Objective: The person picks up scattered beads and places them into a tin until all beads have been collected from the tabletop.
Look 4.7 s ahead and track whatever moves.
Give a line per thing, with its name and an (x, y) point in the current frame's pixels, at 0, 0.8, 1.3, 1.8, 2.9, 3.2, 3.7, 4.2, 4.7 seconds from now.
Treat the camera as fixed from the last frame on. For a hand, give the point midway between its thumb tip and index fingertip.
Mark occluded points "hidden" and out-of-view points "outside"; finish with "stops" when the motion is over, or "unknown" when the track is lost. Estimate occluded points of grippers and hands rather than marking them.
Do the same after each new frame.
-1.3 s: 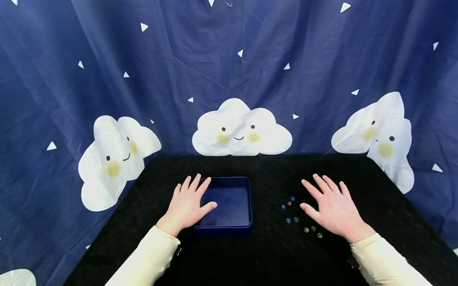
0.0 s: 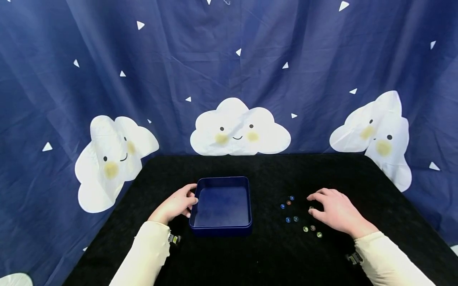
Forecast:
green glass marble: (311, 208) (313, 211) (300, 204) (275, 201) (211, 187) stops
right hand: (309, 206) (312, 213) (300, 206) (277, 203) (249, 204) (268, 202) (298, 203) (310, 217) (311, 215)

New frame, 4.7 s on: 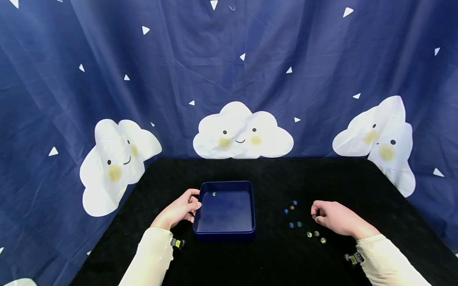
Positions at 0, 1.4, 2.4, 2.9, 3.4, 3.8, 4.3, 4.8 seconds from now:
red glass marble: (313, 216) (278, 211) (221, 197) stops
right hand: (315, 219) (275, 213) (251, 213) (259, 211) (282, 201) (295, 203) (294, 213) (293, 211)

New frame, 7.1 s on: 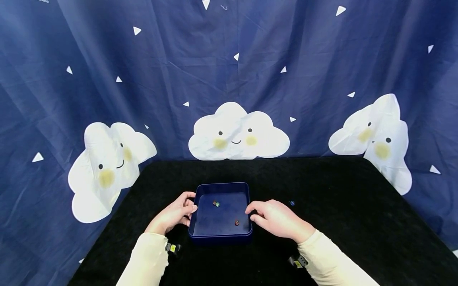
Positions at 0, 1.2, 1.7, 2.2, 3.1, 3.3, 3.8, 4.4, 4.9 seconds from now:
blue glass marble: (292, 203) (292, 203) (292, 203) (296, 208) (292, 203) (289, 200) (275, 202) (257, 211) (217, 200)
right hand: (248, 216) (286, 197) (291, 202) (295, 210) (292, 205) (288, 202) (273, 205) (255, 214) (244, 214)

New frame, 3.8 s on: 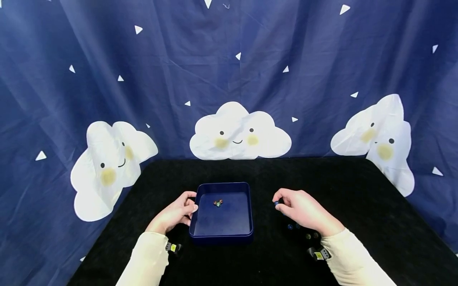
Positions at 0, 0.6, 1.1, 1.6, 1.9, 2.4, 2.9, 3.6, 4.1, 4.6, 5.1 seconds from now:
blue glass marble: (276, 203) (258, 212) (215, 203) stops
blue-green glass marble: (298, 226) hidden hidden hidden hidden hidden hidden (298, 224) (290, 218) (275, 214) (260, 217)
right hand: (275, 205) (256, 214) (245, 214) (253, 212) (259, 212) (279, 212) (294, 224) (297, 226) (289, 219) (275, 215) (260, 218)

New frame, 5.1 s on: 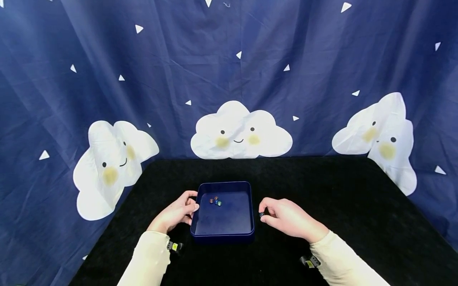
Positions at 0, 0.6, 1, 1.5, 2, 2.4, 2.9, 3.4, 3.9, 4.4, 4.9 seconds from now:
blue-green glass marble: (261, 215) (250, 214) (210, 198) stops
blue glass marble: (285, 212) (285, 212) (285, 212) (285, 212) (285, 212) (285, 212) (285, 212) (295, 215) (297, 217) (290, 212) (278, 208)
right hand: (261, 217) (248, 216) (249, 216) (263, 210) (280, 208) (289, 211) (285, 212) (294, 218) (297, 219) (290, 213) (279, 211)

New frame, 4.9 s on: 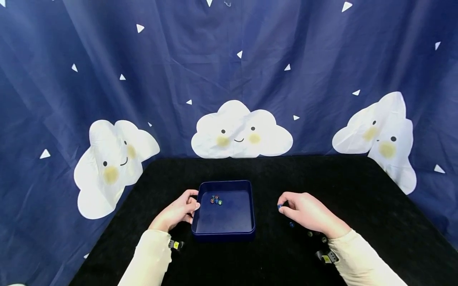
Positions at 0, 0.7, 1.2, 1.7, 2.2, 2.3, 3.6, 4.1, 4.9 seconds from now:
blue glass marble: (280, 207) (259, 209) (251, 217) (219, 209) stops
yellow-green glass marble: (310, 234) (310, 234) (310, 234) (310, 234) (310, 234) (310, 234) (309, 232) (304, 223) (281, 210)
right hand: (279, 210) (258, 212) (249, 212) (259, 211) (279, 210) (283, 209) (307, 235) (302, 225) (280, 213)

